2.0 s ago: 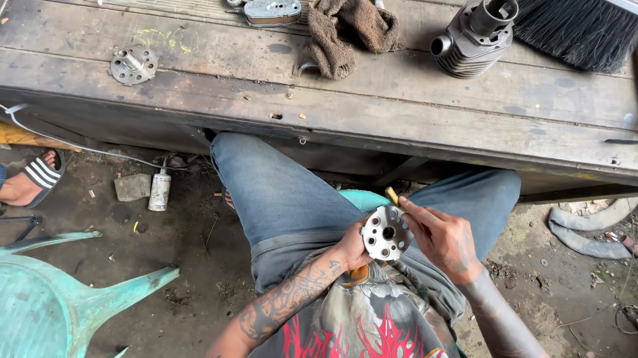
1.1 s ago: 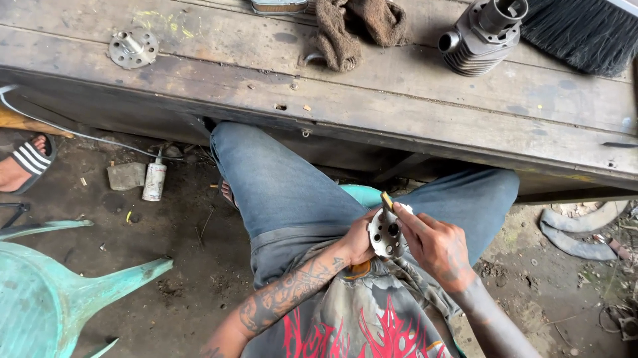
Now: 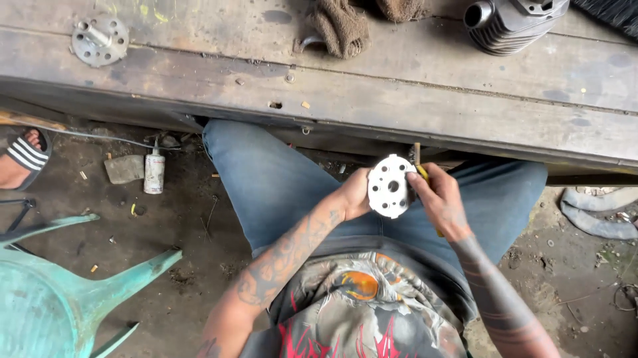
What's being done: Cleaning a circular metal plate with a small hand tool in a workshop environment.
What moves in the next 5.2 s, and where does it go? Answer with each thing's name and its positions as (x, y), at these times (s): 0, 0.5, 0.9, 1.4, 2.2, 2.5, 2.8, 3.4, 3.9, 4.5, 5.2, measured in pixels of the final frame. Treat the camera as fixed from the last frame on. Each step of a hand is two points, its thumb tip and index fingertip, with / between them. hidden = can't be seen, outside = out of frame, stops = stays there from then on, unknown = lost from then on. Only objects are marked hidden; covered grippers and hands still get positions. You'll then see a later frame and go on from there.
round perforated metal plate: (392, 186) (388, 140) (389, 138) stops
small yellow wire brush: (423, 173) (427, 136) (426, 137) (414, 140) (392, 120) (392, 117) (394, 116) (395, 114) (394, 128) stops
left hand: (382, 177)/(396, 186) (357, 141)/(363, 138) (398, 168)/(382, 116) (395, 163)/(384, 121) (392, 165)/(381, 119) (394, 163)/(380, 120) stops
right hand: (410, 174)/(412, 176) (410, 134)/(414, 145) (407, 132)/(415, 147) (412, 154)/(414, 146) (401, 150)/(396, 129) (402, 148)/(396, 126) (400, 150)/(396, 128) (399, 156)/(397, 125) (404, 166)/(399, 134) (403, 177)/(397, 143) (406, 167)/(398, 140)

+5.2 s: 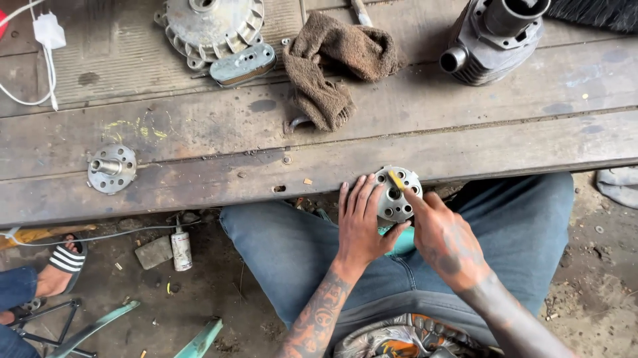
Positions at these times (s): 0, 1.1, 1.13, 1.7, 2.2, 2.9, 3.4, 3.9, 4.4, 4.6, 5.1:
small yellow wire brush: (401, 185) (398, 178) (397, 172) (400, 189) (392, 162) (417, 162) (415, 166) (420, 157) (420, 160) (418, 160) (415, 168)
left hand: (409, 219)/(383, 185) (407, 221)/(385, 185) (406, 221)/(386, 185) (409, 220)/(385, 185) (410, 220)/(385, 185) (411, 222)/(383, 184) (411, 223)/(375, 188) stops
right hand: (422, 220)/(407, 192) (419, 213)/(406, 188) (417, 211)/(405, 186) (422, 221)/(406, 197) (413, 197)/(401, 176) (400, 169)/(413, 168) (397, 171)/(412, 168) (400, 164)/(416, 161) (403, 167)/(416, 163) (401, 169)/(415, 165) (400, 170)/(413, 168)

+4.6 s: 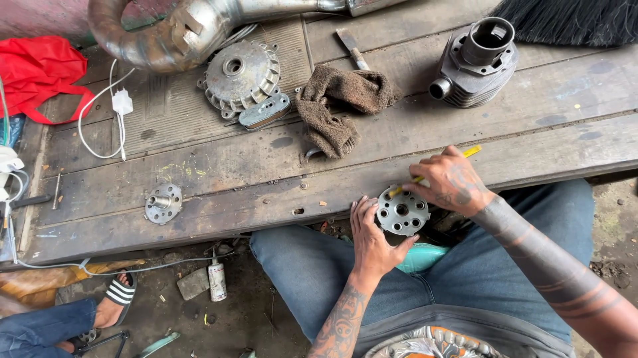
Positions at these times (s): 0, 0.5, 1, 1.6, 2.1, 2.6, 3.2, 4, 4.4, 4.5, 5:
small yellow wire brush: (421, 178) (418, 185) (423, 187) (427, 186) (431, 187) (428, 186) (427, 189) (437, 182) (423, 193) (432, 181) (429, 183)
right hand: (405, 187)/(419, 183) (404, 188)/(417, 185) (409, 191)/(421, 189) (406, 196)/(427, 192) (411, 196)/(429, 192) (409, 199)/(423, 192) (411, 199)/(426, 191) (416, 196)/(433, 189) (409, 202)/(424, 194) (411, 197)/(426, 189) (408, 200)/(427, 195)

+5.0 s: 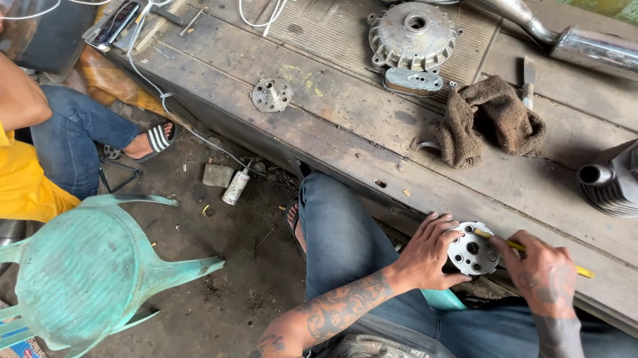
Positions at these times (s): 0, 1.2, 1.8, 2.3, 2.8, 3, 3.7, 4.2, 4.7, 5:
small yellow wire brush: (517, 246) (519, 246) (502, 251) (503, 249) (506, 245) (494, 249) (490, 246) (490, 244) stops
right hand: (486, 246)/(505, 254) (488, 243)/(507, 251) (483, 242)/(503, 251) (487, 242)/(501, 251) (490, 237)/(504, 248) (481, 240)/(494, 251) (474, 240)/(489, 246) (473, 236)/(486, 244) (470, 236)/(486, 241) (474, 232)/(488, 241)

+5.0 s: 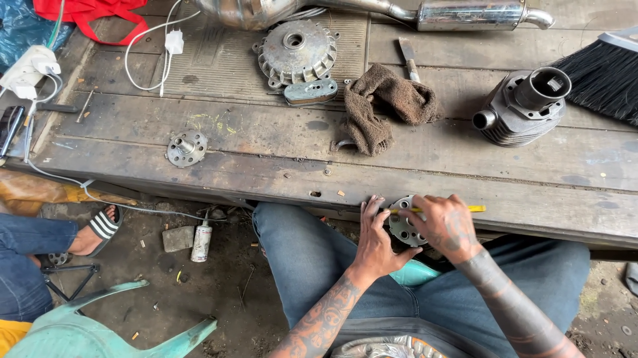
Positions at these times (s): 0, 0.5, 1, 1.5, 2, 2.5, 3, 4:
small yellow wire brush: (421, 210) (449, 199) (432, 205) (442, 200) (450, 197) (440, 203) (439, 209) (446, 213)
left hand: (424, 247)/(391, 213) (422, 248)/(393, 215) (423, 247)/(395, 214) (422, 248)/(395, 214) (422, 248)/(395, 214) (423, 248)/(396, 213) (425, 250)/(398, 208) (433, 255)/(401, 203)
right hand: (407, 207)/(421, 211) (434, 200)/(449, 200) (424, 205)/(433, 205) (427, 205)/(438, 204) (429, 200)/(440, 204) (427, 206)/(439, 208) (426, 209)/(438, 210) (433, 209)/(446, 214)

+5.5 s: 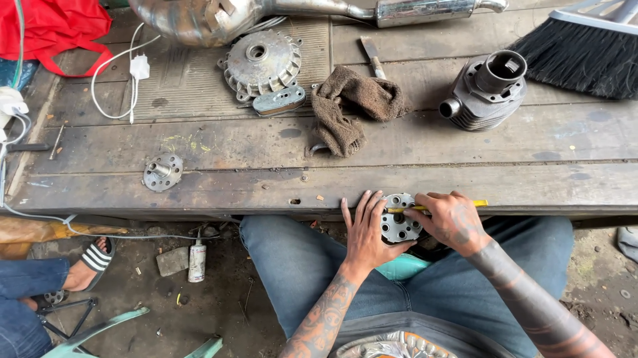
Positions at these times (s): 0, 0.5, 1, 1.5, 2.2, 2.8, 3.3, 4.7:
small yellow wire brush: (423, 208) (427, 205) (433, 200) (430, 205) (430, 203) (443, 194) (420, 200) (425, 200)
left hand: (416, 240)/(386, 200) (414, 247)/(389, 198) (410, 243)/(388, 199) (412, 241)/(389, 200) (416, 239)/(390, 197) (416, 238)/(387, 200) (419, 238)/(384, 201) (412, 242)/(393, 213)
right hand: (411, 206)/(424, 207) (414, 206)/(428, 204) (416, 206)/(431, 206) (418, 207)/(431, 205) (416, 205)/(429, 204) (429, 197)/(442, 197) (408, 201)/(421, 202) (413, 205)/(425, 203)

